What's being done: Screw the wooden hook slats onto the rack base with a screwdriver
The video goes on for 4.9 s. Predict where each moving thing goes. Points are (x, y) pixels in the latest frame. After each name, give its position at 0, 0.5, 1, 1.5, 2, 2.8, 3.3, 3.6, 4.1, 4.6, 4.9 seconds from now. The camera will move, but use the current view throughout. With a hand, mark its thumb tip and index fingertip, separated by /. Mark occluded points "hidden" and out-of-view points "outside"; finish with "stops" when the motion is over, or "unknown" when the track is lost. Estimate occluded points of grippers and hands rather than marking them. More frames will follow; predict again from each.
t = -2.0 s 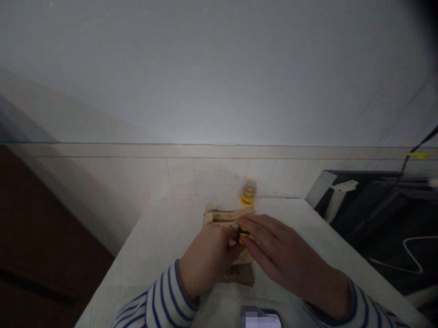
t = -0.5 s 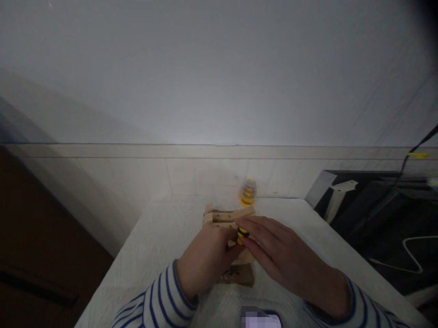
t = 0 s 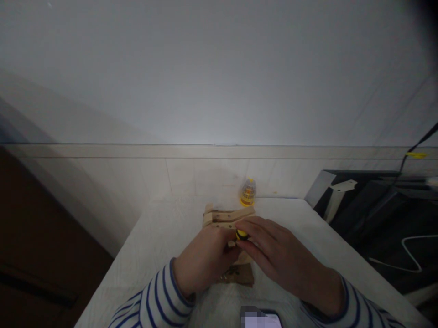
right hand: (242, 242)/(233, 230) (243, 241)/(234, 229) (246, 240)/(237, 226) (244, 240)/(234, 228) (243, 239)/(234, 226) (243, 239)/(234, 227) (242, 239)/(235, 226) (245, 239)/(235, 221) (247, 233)/(236, 223) (247, 233)/(238, 224) (247, 237)/(237, 223)

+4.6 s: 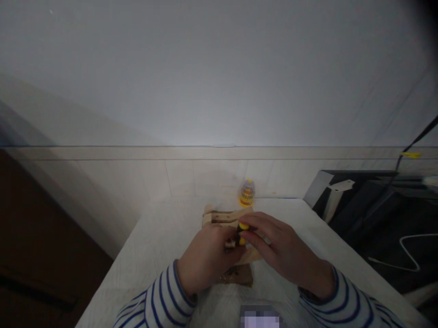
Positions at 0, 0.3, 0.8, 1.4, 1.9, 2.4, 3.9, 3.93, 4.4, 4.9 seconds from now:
left hand: (240, 247)/(245, 244) (241, 244)/(245, 248) (238, 245)/(244, 248) (239, 247)/(247, 244) (239, 245)/(242, 249) (237, 249)/(247, 247) (202, 263)/(213, 253) stops

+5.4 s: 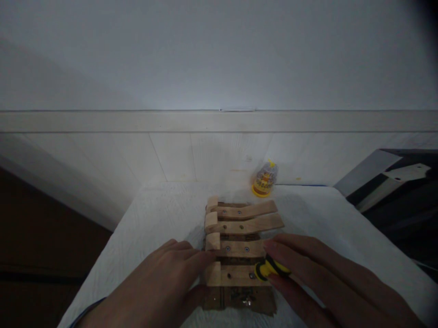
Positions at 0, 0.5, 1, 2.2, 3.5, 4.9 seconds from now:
yellow and black screwdriver: (270, 268) (272, 270) (282, 278) (278, 272) (278, 274) (282, 278)
left hand: (202, 287)/(221, 269) (213, 284)/(225, 266) (284, 294)/(282, 265) (265, 273)/(271, 269) (271, 274)/(273, 272) (272, 278)/(277, 278)
right hand: (293, 282)/(257, 251) (291, 277)/(258, 251) (290, 282)/(264, 255) (279, 283)/(260, 256) (278, 285)/(260, 258) (283, 292)/(262, 263)

